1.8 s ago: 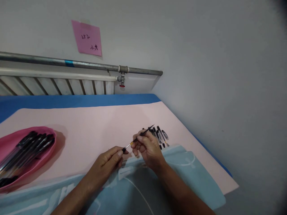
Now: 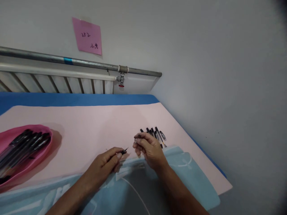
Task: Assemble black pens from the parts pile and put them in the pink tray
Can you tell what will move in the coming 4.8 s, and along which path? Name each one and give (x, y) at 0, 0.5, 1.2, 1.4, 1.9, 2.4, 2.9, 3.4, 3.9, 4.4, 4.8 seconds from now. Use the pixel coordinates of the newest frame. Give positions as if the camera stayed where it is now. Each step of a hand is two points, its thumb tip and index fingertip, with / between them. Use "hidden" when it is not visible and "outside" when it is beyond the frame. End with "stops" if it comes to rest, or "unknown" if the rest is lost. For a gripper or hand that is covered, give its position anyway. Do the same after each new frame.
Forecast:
small pen tip cone: (135, 140) (126, 147) (125, 151) (124, 150) hidden hidden hidden hidden hidden (124, 151) (124, 151)
clear and black pen cap: (144, 139) (144, 139) (144, 139) (144, 139) (144, 139) (144, 139) (144, 139) (144, 139) (144, 139) (141, 141) (132, 141)
left hand: (122, 152)/(127, 153) (122, 151)/(127, 153) (122, 152)/(123, 162) (121, 152)/(122, 161) (122, 153)/(125, 161) (122, 153)/(122, 164) (124, 155)/(119, 169) (123, 155)/(119, 168) (122, 156)/(124, 164) (121, 155)/(124, 161) (121, 154)/(122, 163)
right hand: (137, 138)/(135, 138) (129, 144)/(127, 142) (126, 151)/(126, 146) (124, 151)/(124, 147) (124, 150)/(124, 150) (124, 154)/(123, 151) (124, 156)/(123, 153) (124, 154)/(122, 152) (124, 153)/(125, 155) (143, 143)/(140, 137) (133, 140)/(135, 134)

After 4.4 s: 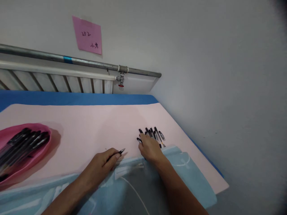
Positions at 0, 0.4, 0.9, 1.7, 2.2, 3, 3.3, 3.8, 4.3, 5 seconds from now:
clear and black pen cap: (139, 140) (131, 140) (120, 148) hidden hidden hidden hidden hidden hidden hidden
black pen barrel: hidden hidden hidden hidden hidden (112, 155) (109, 160) (110, 162) (117, 148) (121, 153)
thin black ink refill: hidden hidden hidden hidden hidden (144, 133) (144, 133) (141, 137) (143, 133) (137, 138)
left hand: (120, 154)/(123, 160) (120, 154)/(121, 162) (117, 152)/(121, 150) unknown
right hand: (142, 142)/(139, 137) (132, 140)/(134, 134) (125, 149)/(121, 145) (127, 147)/(122, 145) (145, 141)/(143, 139) (138, 140)/(135, 139) (147, 140)/(146, 139) (147, 143)/(144, 141) (138, 138)/(138, 139) (133, 140)/(132, 141)

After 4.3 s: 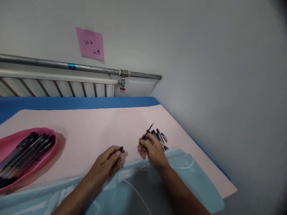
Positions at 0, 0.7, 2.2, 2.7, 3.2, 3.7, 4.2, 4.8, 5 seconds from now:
black pen barrel: (120, 150) (124, 156) (116, 152) (118, 152) (124, 155) (124, 158) stops
thin black ink refill: (145, 136) (139, 140) (121, 147) (123, 147) hidden hidden hidden hidden hidden
small pen tip cone: hidden hidden hidden (139, 143) (128, 149) hidden hidden hidden hidden
left hand: (123, 150)/(125, 152) (126, 154)/(128, 160) (118, 151)/(121, 155) (121, 153)/(124, 156) (125, 155)/(128, 159) (125, 157)/(126, 167) stops
right hand: (140, 140)/(141, 142) (136, 143)/(135, 144) (143, 149)/(142, 151) (139, 142)/(136, 140) (130, 150)/(128, 145) (127, 154)/(128, 154) (127, 154)/(127, 153) (127, 156)/(126, 157) (127, 157)/(127, 157)

